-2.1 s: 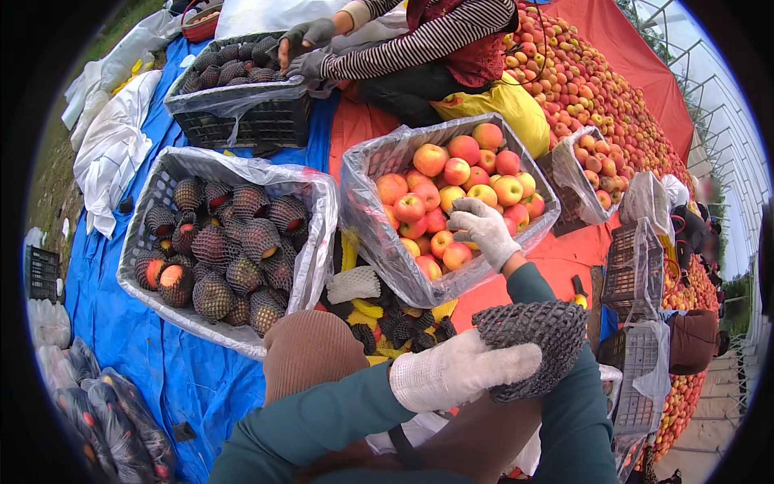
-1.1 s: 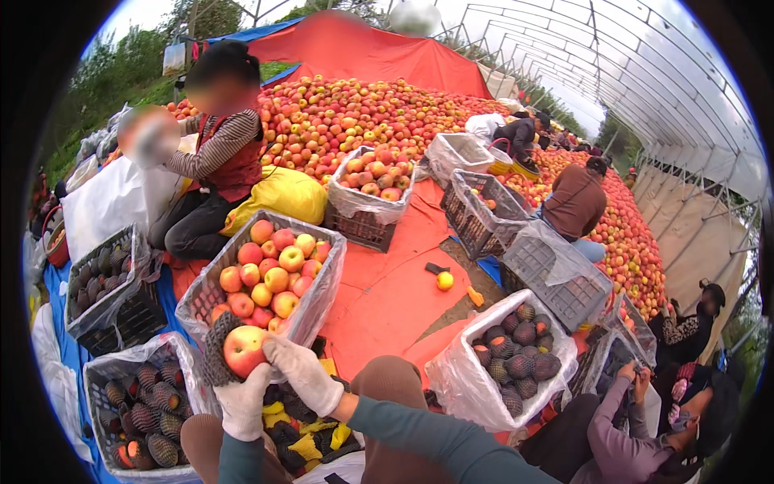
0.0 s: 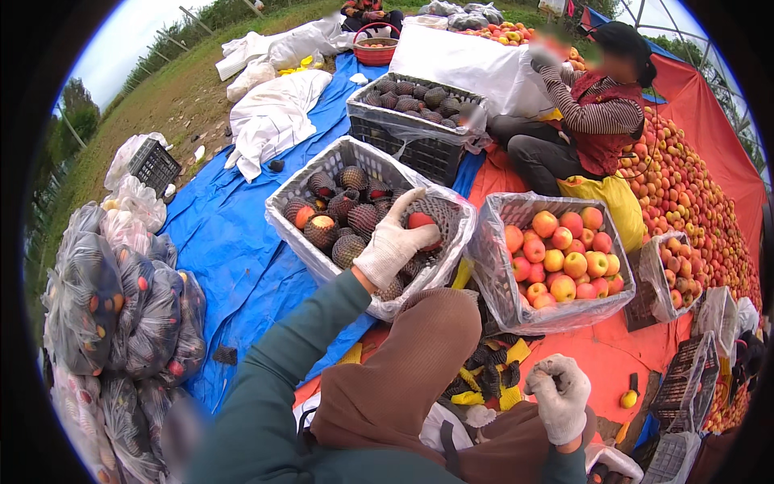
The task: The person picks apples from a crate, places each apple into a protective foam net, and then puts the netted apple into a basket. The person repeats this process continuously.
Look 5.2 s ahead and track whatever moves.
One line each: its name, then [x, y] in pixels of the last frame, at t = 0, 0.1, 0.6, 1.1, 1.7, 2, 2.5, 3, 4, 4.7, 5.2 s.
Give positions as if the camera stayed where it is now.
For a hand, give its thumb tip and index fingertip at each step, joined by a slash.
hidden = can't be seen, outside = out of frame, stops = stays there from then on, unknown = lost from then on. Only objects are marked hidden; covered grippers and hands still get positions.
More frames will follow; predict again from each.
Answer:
black foam net: [433, 224] [392, 199] [325, 160] [339, 163] stops
red apple: [423, 227] [387, 204] [325, 160] [340, 164] stops
black foam net: hidden hidden hidden hidden [450, 355] [494, 348] [584, 347] [590, 318] [579, 346] [584, 331] [554, 268]
left hand: [437, 232]/[425, 196] [401, 203]/[387, 180] [333, 161]/[325, 145] [347, 168]/[341, 152] [396, 212]/[414, 208] [519, 279]/[535, 267] [584, 322]/[590, 318] [578, 309]/[586, 312] [572, 348]/[579, 347] [572, 358]/[577, 367] [548, 308]/[555, 299]
right hand: [527, 382]/[533, 375] [537, 371]/[540, 364] [526, 369]/[524, 371] [495, 374]/[499, 376] [457, 357]/[459, 351] [506, 349]/[497, 335] [603, 344]/[601, 330] [606, 315]/[605, 307] [582, 319]/[571, 318] [552, 314]/[541, 312] [568, 260]/[578, 255]

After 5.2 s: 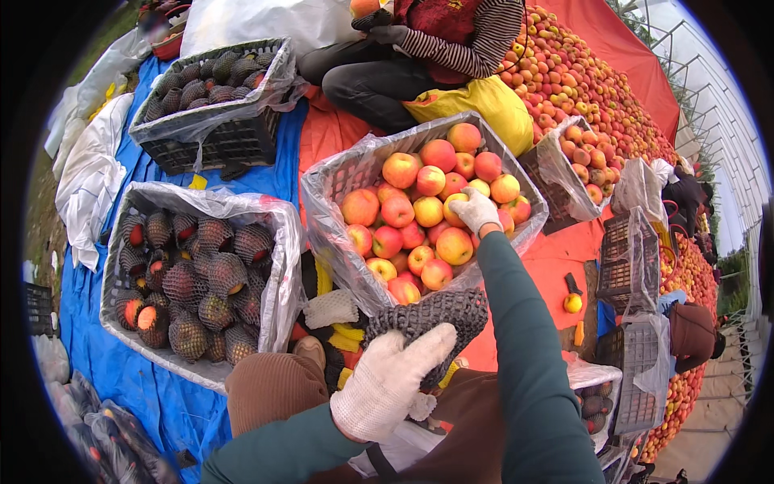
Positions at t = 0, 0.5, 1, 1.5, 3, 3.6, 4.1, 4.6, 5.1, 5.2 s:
black foam net: [429, 324] [432, 277] [491, 436] [398, 429] hidden [175, 243] stops
yellow-red apple: [458, 208] [475, 292] [496, 473] [381, 452] hidden [175, 243] stops
black foam net: hidden hidden hidden hidden hidden hidden [477, 395] [452, 377] [512, 384] [493, 402]
left hand: [441, 364]/[448, 339] [496, 348]/[471, 294] outside/[501, 481] outside/[367, 431] [223, 298]/[221, 257] [440, 343]/[452, 331] [480, 372]/[485, 334] [467, 349]/[478, 330] [473, 377]/[481, 356] [465, 407]/[485, 375]
right hand: [454, 203]/[465, 190] [502, 274]/[476, 255] [459, 441]/[441, 415] outside [403, 415]/[403, 410] [371, 406]/[373, 403] [487, 359]/[472, 350] [491, 360]/[473, 328] [535, 347]/[517, 333] [518, 350]/[502, 328]

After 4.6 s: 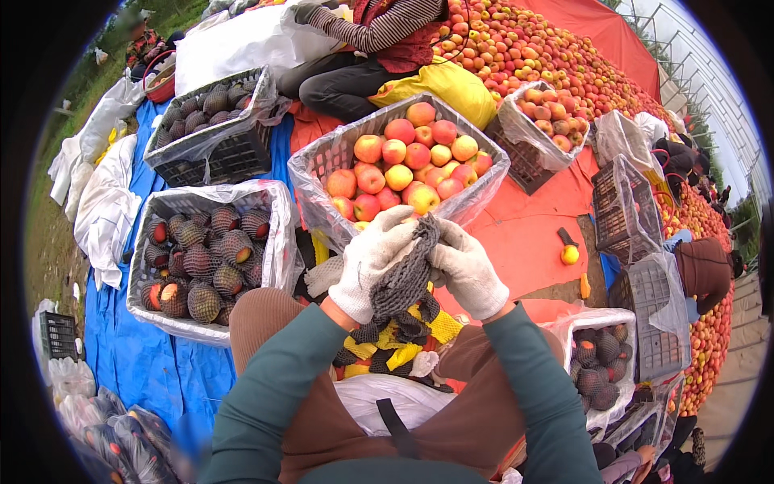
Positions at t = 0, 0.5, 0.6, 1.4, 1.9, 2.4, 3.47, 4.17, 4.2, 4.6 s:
black foam net: [405, 272] [449, 259] [430, 271] [428, 284] [393, 242] [390, 236] [400, 344] [283, 342] [273, 319] [221, 274]
yellow-orange apple: [423, 200] [423, 200] [423, 200] [423, 200] [423, 200] [418, 195] [451, 380] [277, 334] [268, 312] [220, 275]
left hand: [411, 243]/[418, 225] [406, 248]/[418, 238] [388, 254]/[418, 247] [426, 323]/[442, 309] [388, 273]/[416, 244] [389, 295]/[405, 261] [395, 407]/[418, 379] [283, 336]/[250, 271] [261, 317]/[233, 258] [227, 277]/[211, 252]
right hand: [432, 247]/[419, 231] [469, 228]/[449, 220] [453, 233]/[436, 218] [412, 256]/[401, 254] [386, 225]/[369, 223] [417, 206]/[420, 194] [405, 361]/[405, 317] [369, 406]/[371, 400] [380, 387]/[383, 380] [445, 316]/[446, 310]

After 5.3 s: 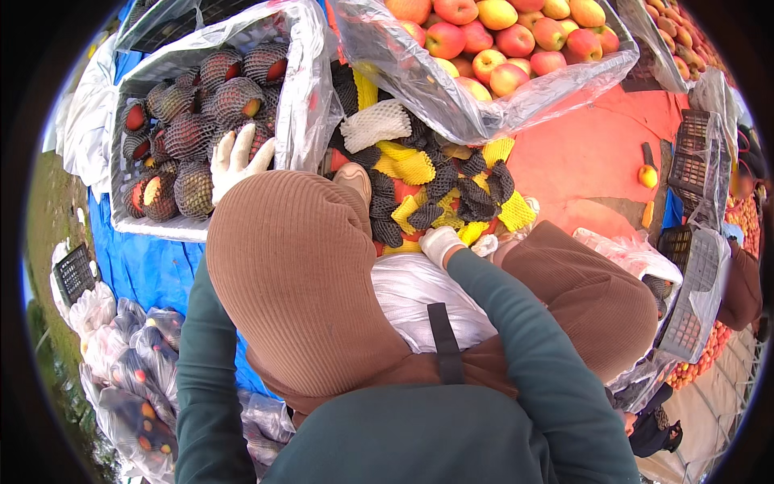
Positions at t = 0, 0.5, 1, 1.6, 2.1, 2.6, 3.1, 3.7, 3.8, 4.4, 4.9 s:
black foam net: hidden [479, 210] [571, 318] [632, 275] [598, 134] [463, 36] [614, 251] [469, 380] [289, 261] hidden hidden
red-orange apple: hidden hidden hidden hidden [473, 15] outside [624, 263] [449, 378] [274, 255] hidden hidden
left hand: [278, 168]/[271, 139] [172, 149]/[170, 92] [559, 363]/[555, 335] [617, 397]/[632, 348] [610, 212]/[619, 177] [492, 27]/[502, 3] [615, 449]/[669, 291] [435, 446]/[418, 401] [289, 318]/[188, 230] [248, 207]/[236, 179] [237, 198]/[217, 179]
right hand: [430, 245]/[428, 241] [530, 207]/[512, 189] [624, 307]/[626, 280] [562, 240]/[551, 203] [455, 16]/outside outside [614, 228]/[604, 176] [509, 440]/[526, 455] [506, 410]/[519, 408] [519, 222]/[520, 222] [414, 248]/[410, 238]

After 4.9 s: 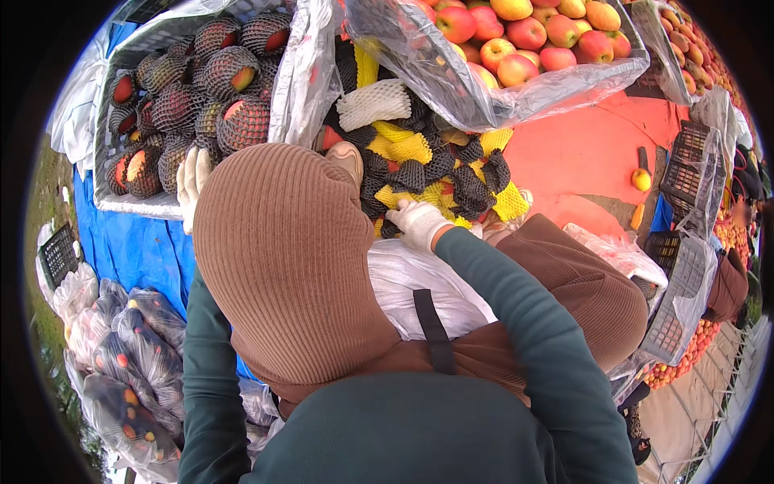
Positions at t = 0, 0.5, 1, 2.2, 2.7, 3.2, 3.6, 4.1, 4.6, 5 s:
black foam net: [392, 225] [459, 203] [563, 368] [652, 168] [650, 192] [626, 304] [619, 268] [558, 69] outside [663, 293]
red apple: hidden hidden hidden hidden hidden hidden hidden outside [604, 33] [624, 345]
left hand: [223, 177]/[203, 156] [169, 168]/[171, 138] [563, 413]/[607, 314] [680, 161]/[657, 149] [687, 183]/[702, 178] [645, 399]/[664, 369] [667, 316]/[671, 265] [592, 79]/[608, 62] [606, 101]/[634, 79] outside/[652, 424]
right hand: [403, 233]/[400, 222] [504, 219]/[480, 201] [600, 327]/[616, 296] [662, 108]/[656, 99] [671, 131]/[661, 111] [593, 238]/[574, 201] [598, 128]/[559, 111] outside [667, 49]/[629, 1] [565, 301]/[585, 242]

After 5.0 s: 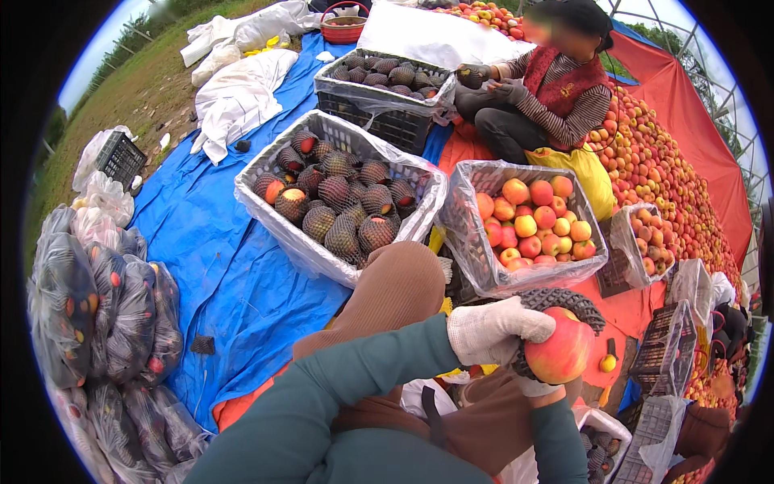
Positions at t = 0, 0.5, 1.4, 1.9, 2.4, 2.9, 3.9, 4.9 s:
black foam net: [562, 302] [501, 287] [405, 198] [408, 200] stops
red apple: [558, 346] [496, 279] [404, 197] [406, 201] stops
black foam net: hidden hidden [460, 396] [479, 342] [544, 319] [569, 293] [566, 352] [519, 239]
left hand: [547, 325]/[568, 320] [486, 293]/[496, 247] [397, 203]/[413, 180] [503, 246]/[518, 240] [562, 300]/[567, 290] [551, 269]/[554, 264] [536, 376]/[554, 374] [516, 245]/[522, 235]
right hand: [524, 341]/[532, 310] [517, 343]/[528, 343] [465, 396]/[470, 400] [494, 342]/[492, 339] [563, 298]/[560, 290] [595, 301]/[591, 292] [562, 301]/[555, 299] [531, 246]/[533, 240]

